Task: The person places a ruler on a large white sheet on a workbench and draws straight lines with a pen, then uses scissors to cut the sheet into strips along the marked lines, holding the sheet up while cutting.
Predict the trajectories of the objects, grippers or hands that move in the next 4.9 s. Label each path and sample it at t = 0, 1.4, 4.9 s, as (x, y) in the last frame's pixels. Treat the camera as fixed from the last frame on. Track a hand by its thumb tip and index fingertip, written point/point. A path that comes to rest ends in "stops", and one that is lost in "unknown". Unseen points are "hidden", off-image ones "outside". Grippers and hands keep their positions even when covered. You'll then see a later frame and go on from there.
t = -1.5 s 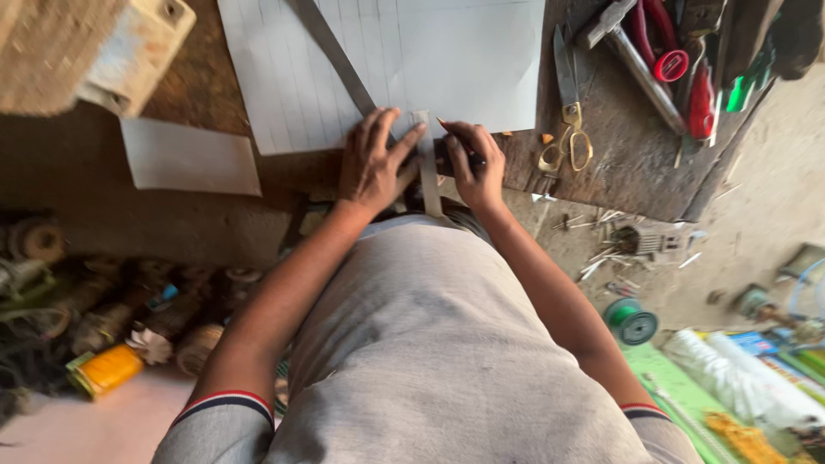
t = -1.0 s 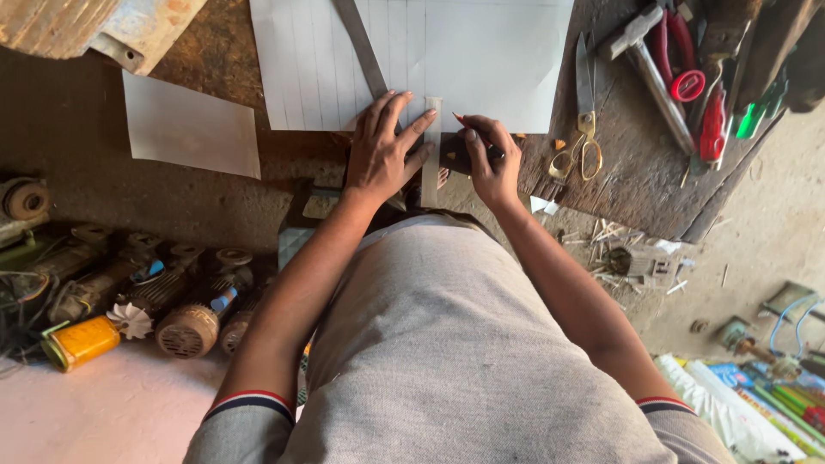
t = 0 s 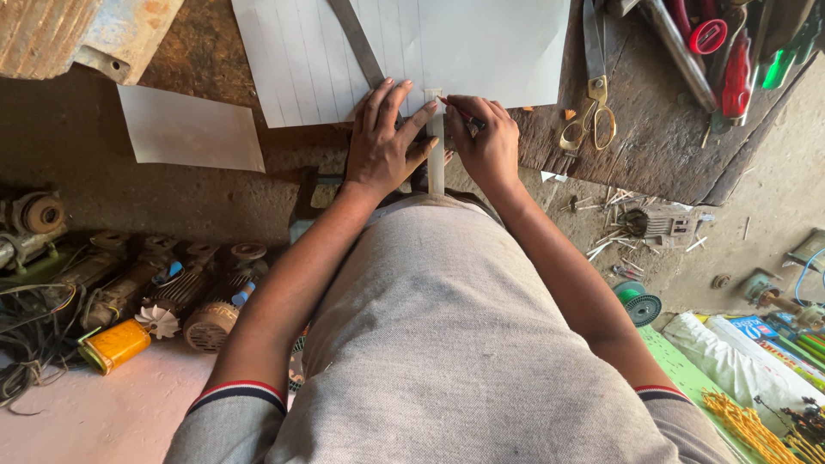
translucent white plastic strip: (436, 142) (425, 26) outside
red pencil: (462, 113) (471, 76) outside
left hand: (434, 142)/(435, 104) (429, 1)/outside outside
right hand: (452, 111)/(453, 101) (464, 69)/(462, 59) outside

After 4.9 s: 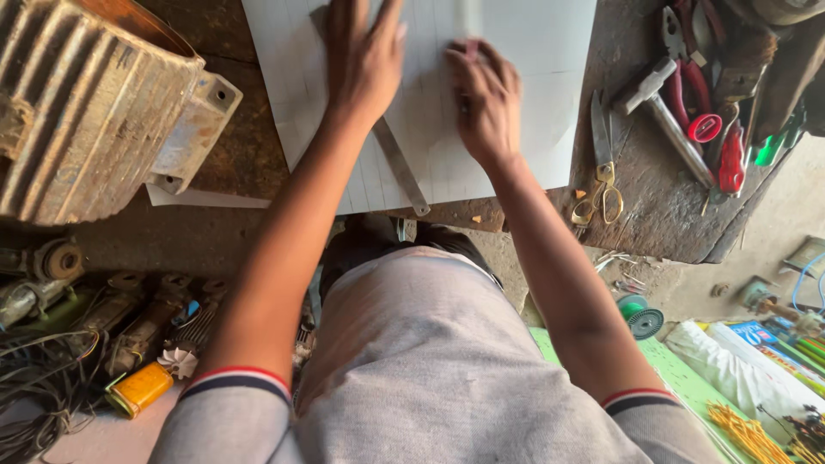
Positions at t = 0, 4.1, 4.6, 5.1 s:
long steel ruler: (383, 133) (440, 93) (444, 125) (444, 131)
translucent white plastic strip: (470, 19) (578, 73) stops
red pencil: (472, 49) (513, 196) (497, 207) (500, 208)
left hand: (396, 44)/outside (452, 152)/(440, 43) (458, 192)/(448, 90) (458, 194)/(451, 92)
right hand: (469, 74)/(458, 48) (509, 224)/(505, 195) (468, 246)/(488, 212) (466, 247)/(488, 214)

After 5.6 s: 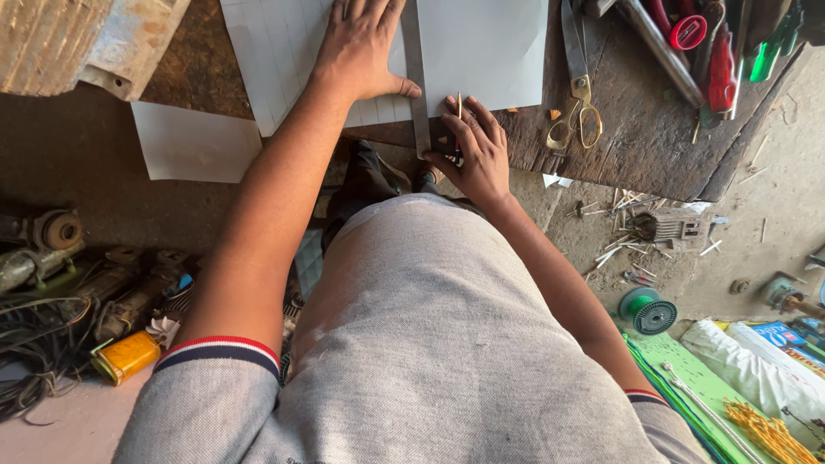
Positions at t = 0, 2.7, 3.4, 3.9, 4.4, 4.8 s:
long steel ruler: (415, 64) (373, 31) stops
red pencil: (459, 110) (482, 133) (475, 121) (475, 111) (472, 104) (487, 99)
left hand: (421, 102)/outside (366, 56)/outside (259, 118)/(246, 112) (272, 107)/(270, 104) (302, 102)/(308, 96) (320, 101)/(334, 88)
right hand: (426, 156)/(446, 115) (468, 128)/(465, 107) (468, 120)/(459, 105) (472, 108)/(462, 97) (471, 99)/(461, 89) (486, 94)/(479, 85)

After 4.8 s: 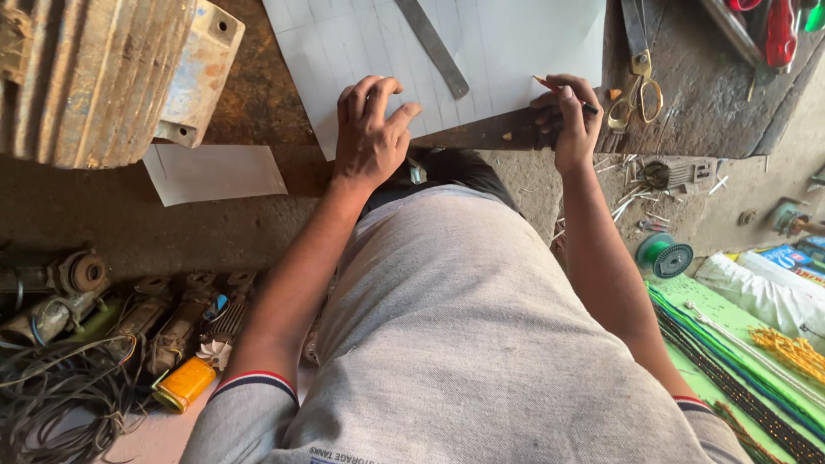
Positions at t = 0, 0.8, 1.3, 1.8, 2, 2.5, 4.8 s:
long steel ruler: (429, 39) (429, 39) (410, 1) (437, 29) (469, 76) stops
translucent white plastic strip: hidden hidden hidden (503, 98) (495, 128) (505, 139) (497, 33)
red pencil: (565, 94) (575, 91) (623, 47) (522, 94) (515, 141) (569, 134) (545, 11)
large white lined sheet: (441, 58) (433, 54) (425, 33) (416, 31) stops
left hand: (398, 121)/(414, 107) (452, 116)/(466, 106) (469, 94)/(485, 64) (465, 94)/(468, 73) (496, 124)/(499, 101) (520, 135)/(511, 100) outside
right hand: (567, 89)/(551, 80) (584, 86)/(561, 76) (620, 29)/(611, 12) (521, 119)/(512, 101) (517, 169)/(509, 157) (556, 126)/(549, 111) (530, 1)/outside

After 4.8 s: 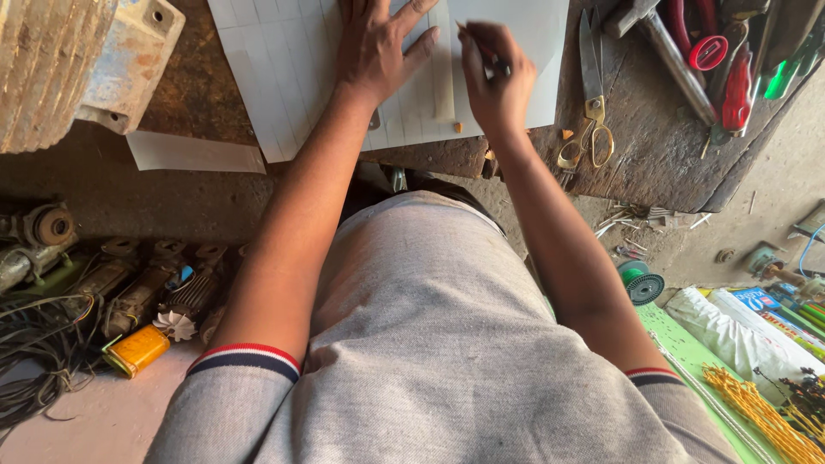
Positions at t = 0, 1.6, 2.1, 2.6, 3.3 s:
long steel ruler: (374, 119) (374, 119) (374, 119) (374, 119) outside
translucent white plastic strip: (442, 62) hidden hidden outside outside
red pencil: (483, 50) (476, 18) outside outside (478, 51)
right hand: (468, 38)/(471, 29) (465, 1)/outside unknown

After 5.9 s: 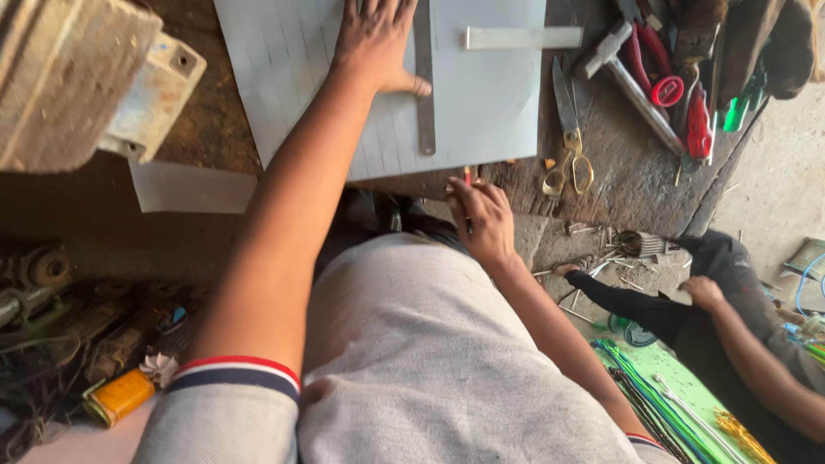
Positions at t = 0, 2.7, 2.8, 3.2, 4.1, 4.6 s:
long steel ruler: (424, 58) hidden (437, 123) (342, 86) (329, 109) (329, 109)
translucent white plastic strip: (522, 37) (522, 37) (522, 37) (519, 36) (426, 181) (426, 180)
red pencil: (468, 191) (480, 205) (501, 175) (543, 52) (472, 164) (466, 182)
large white lined sheet: (387, 77) (387, 77) (387, 77) (385, 77) (358, 114) (358, 114)
right hand: (450, 194)/(452, 170) (472, 193)/(464, 178) (488, 170)/(484, 150) (515, 78)/(522, 50) (466, 190)/(462, 166) (457, 179)/(453, 163)

